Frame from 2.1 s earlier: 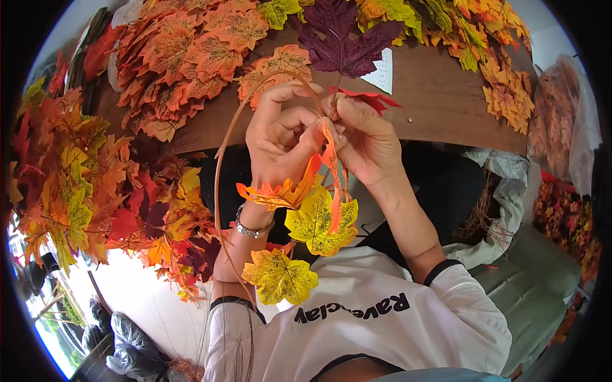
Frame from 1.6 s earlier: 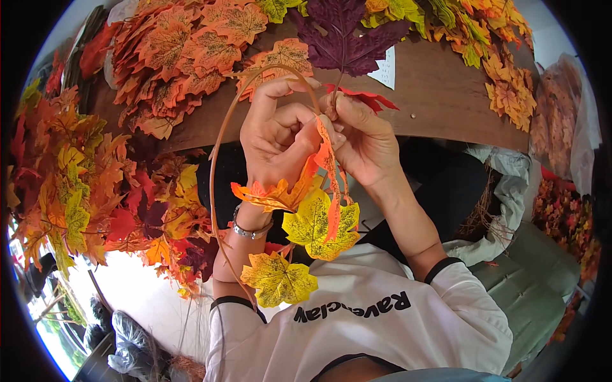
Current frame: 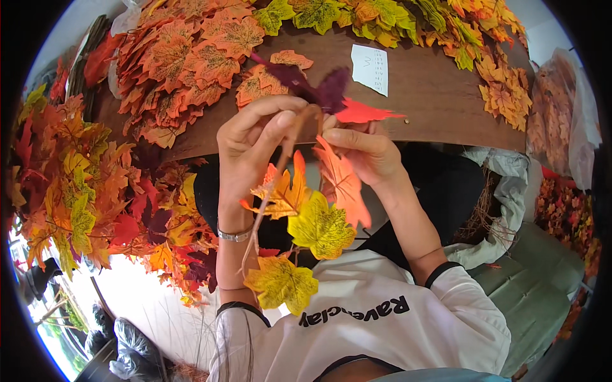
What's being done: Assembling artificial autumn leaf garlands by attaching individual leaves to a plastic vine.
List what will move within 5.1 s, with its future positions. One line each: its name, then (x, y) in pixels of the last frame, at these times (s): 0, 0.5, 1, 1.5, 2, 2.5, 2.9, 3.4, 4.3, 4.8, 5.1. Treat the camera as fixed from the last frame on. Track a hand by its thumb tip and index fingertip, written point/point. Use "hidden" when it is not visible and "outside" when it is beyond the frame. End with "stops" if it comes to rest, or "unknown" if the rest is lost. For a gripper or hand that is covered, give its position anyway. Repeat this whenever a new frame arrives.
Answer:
leaf garland on brown vine: (306, 186) (310, 192) (306, 199) (312, 213) (320, 241) (273, 252) (329, 231) (329, 217) (314, 230) stops
orange leaf sprig: hidden hidden hidden hidden hidden (510, 93) (507, 86) (536, 93) (328, 130) (343, 106) (333, 103)
left hand: (293, 114)/(300, 103) (311, 150)/(318, 129) (322, 163)/(322, 146) (302, 179)/(312, 167) (297, 214)/(297, 203) (232, 215)/(232, 216) (338, 168)/(347, 160) (340, 152)/(347, 142) (320, 158)/(328, 145) (323, 159)/(320, 155) (319, 161)/(317, 155)
right hand: (337, 134)/(330, 132) (329, 147)/(307, 148) (330, 146)/(313, 145) (316, 170)/(300, 174) (322, 197)/(307, 194) (503, 104)/(499, 104) (499, 81)/(498, 78) (543, 98)/(536, 83) (347, 149)/(337, 147) (353, 129)/(346, 131) (343, 137)/(328, 141)

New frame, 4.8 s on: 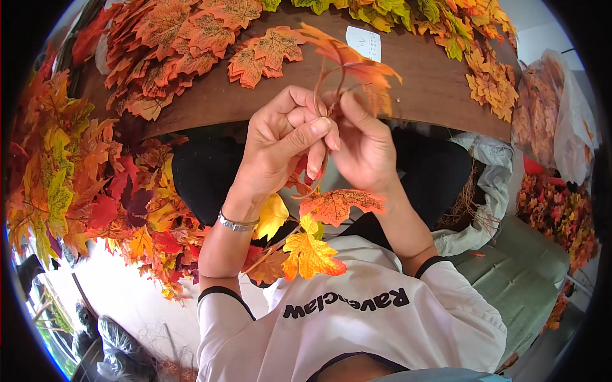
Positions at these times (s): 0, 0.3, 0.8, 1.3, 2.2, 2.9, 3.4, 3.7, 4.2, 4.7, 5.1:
leaf garland on brown vine: (311, 196) (310, 196) (309, 196) (308, 201) (320, 209) (300, 169) (284, 171) (288, 175) (287, 179) (297, 180) (300, 176)
orange leaf sprig: (346, 67) (339, 60) (338, 66) (322, 128) (355, 163) (332, 111) (314, 111) (314, 113) (310, 114) (327, 108) (333, 116)
yellow-green leaf sprig: hidden hidden hidden hidden hidden outside outside outside outside outside (286, 56)
left hand: (323, 117)/(319, 115) (319, 119)/(316, 115) (321, 123)/(317, 115) (310, 151)/(312, 125) (316, 160)/(307, 149) (299, 117)/(301, 110) (293, 118)/(294, 108) (294, 115)/(290, 105) (294, 115)/(292, 110) (294, 108)/(291, 106) (296, 108)/(289, 94)
right hand: (352, 93)/(345, 96) (342, 101)/(327, 103) (346, 105)/(323, 108) (337, 138)/(335, 114) (339, 150)/(316, 142) outside outside outside outside outside (312, 67)/(300, 55)

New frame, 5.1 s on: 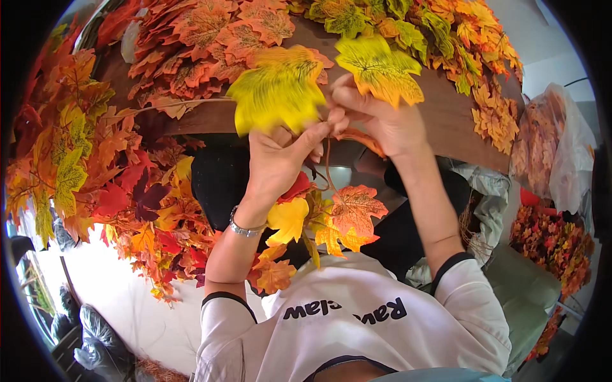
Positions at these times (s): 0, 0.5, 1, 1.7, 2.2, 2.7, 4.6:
leaf garland on brown vine: (323, 191) (325, 196) (324, 199) (324, 202) (318, 205) (319, 203) (237, 270)
orange leaf sprig: (359, 140) (361, 154) (362, 154) (369, 160) (359, 157) (365, 147) hidden
yellow-green leaf sprig: (325, 81) (324, 76) (327, 79) (319, 100) (348, 98) (345, 92) (264, 235)
left hand: (324, 129)/(319, 116) (324, 131)/(320, 121) (328, 135)/(322, 125) (326, 130)/(319, 119) (322, 128)/(317, 120) (326, 129)/(315, 114) (211, 192)/(212, 189)
right hand: (349, 96)/(337, 83) (345, 110)/(330, 110) (346, 120)/(326, 113) (339, 127)/(328, 125) (340, 131)/(330, 114) (347, 117)/(338, 115) (274, 275)/(247, 267)

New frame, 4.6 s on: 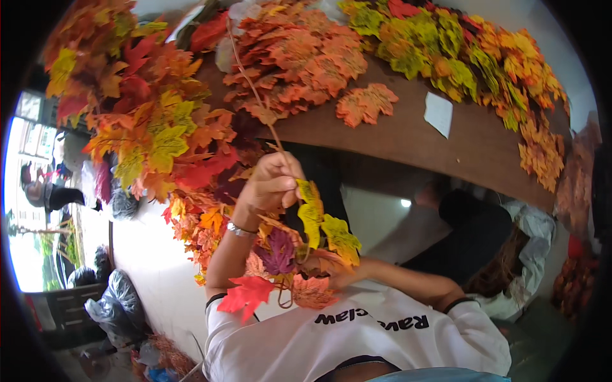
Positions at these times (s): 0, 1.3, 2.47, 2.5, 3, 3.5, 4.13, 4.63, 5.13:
leaf garland on brown vine: (296, 244) (343, 210) (352, 212) (352, 212) (352, 212) (352, 214) (353, 211) (329, 195) (315, 181)
yellow-green leaf sprig: (325, 224) (377, 183) (387, 176) (388, 176) (389, 177) (388, 188) (385, 178) (341, 174) (352, 164)
coral speckled leaf sprig: (367, 103) (408, 71) (356, 102) (357, 102) (364, 113) (385, 130) (380, 133) (339, 135) (297, 114)
left hand: (293, 180)/(293, 178) (357, 145)/(356, 137) (365, 145)/(356, 128) (366, 145)/(356, 127) (366, 145)/(357, 129) (370, 148)/(366, 138) (348, 130)/(348, 119) (324, 146)/(321, 137) (322, 171)/(324, 166)
right hand: (323, 269)/(301, 258) (416, 80)/(413, 80) (378, 132)/(369, 138) (378, 131)/(369, 137) (377, 138)/(366, 137) (383, 148)/(377, 130) (370, 147)/(360, 139) (393, 80)/(384, 73) (297, 8)/(299, 9)

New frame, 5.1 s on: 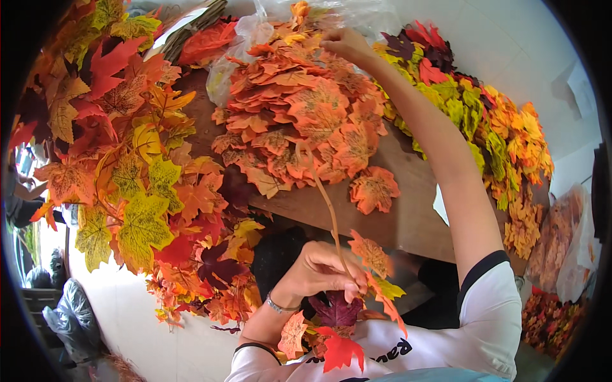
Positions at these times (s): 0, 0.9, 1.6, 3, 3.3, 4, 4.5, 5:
leaf garland on brown vine: (344, 301) (334, 302) (365, 310) (370, 315) (369, 316) (371, 315) (364, 311) (366, 325)
yellow-green leaf sprig: (387, 288) (356, 286) (376, 290) (382, 296) (381, 297) (379, 296) (375, 294) (389, 319)
coral speckled leaf sprig: (378, 277) (382, 273) (399, 269) hidden hidden hidden hidden hidden
orange-yellow leaf sprig: (304, 33) (340, 10) (417, 187) (412, 223) (410, 225) (407, 235) (411, 238) (408, 263)
left hand: (352, 289)/(356, 285) (351, 264)/(355, 258) (371, 257)/(371, 251) (393, 253)/(390, 240) (393, 254)/(387, 241) (394, 253)/(390, 241) (392, 246)/(389, 239) (375, 279)/(371, 272)
right hand: (324, 43)/(325, 45) (368, 14)/(371, 19) (423, 186)/(428, 183) (407, 237)/(400, 239) (407, 236)/(400, 239) (410, 241)/(402, 246) (403, 247)/(395, 242) (388, 270)/(366, 267)

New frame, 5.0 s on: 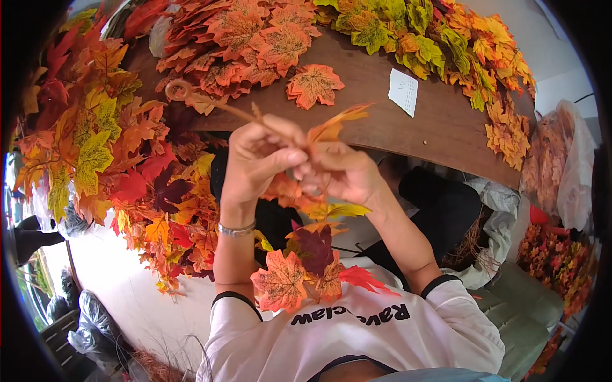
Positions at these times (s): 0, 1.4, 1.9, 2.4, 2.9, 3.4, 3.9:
leaf garland on brown vine: (311, 220) (311, 206) (326, 198) (327, 199) (324, 200) (306, 203) (294, 208)
coral speckled leaf sprig: hidden (324, 192) (332, 212) (332, 222) (327, 221) (298, 212) (286, 210)
orange-yellow leaf sprig: (335, 124) (371, 129) (381, 151) (382, 156) (378, 159) (370, 173) (362, 148)
coral speckled leaf sprig: (314, 85) (340, 57) (331, 73) (336, 73) (333, 77) (350, 99) (319, 93)
left hand: (302, 153)/(297, 146) (331, 115)/(329, 113) (342, 127)/(333, 123) (342, 130)/(335, 124) (339, 129)/(331, 125) (333, 126)/(325, 123) (290, 100)/(288, 92)
right hand: (324, 147)/(298, 149) (360, 52)/(361, 60) (360, 105)/(350, 108) (357, 109)/(347, 111) (355, 111)/(347, 109) (351, 132)/(348, 118) (337, 115)/(323, 96)

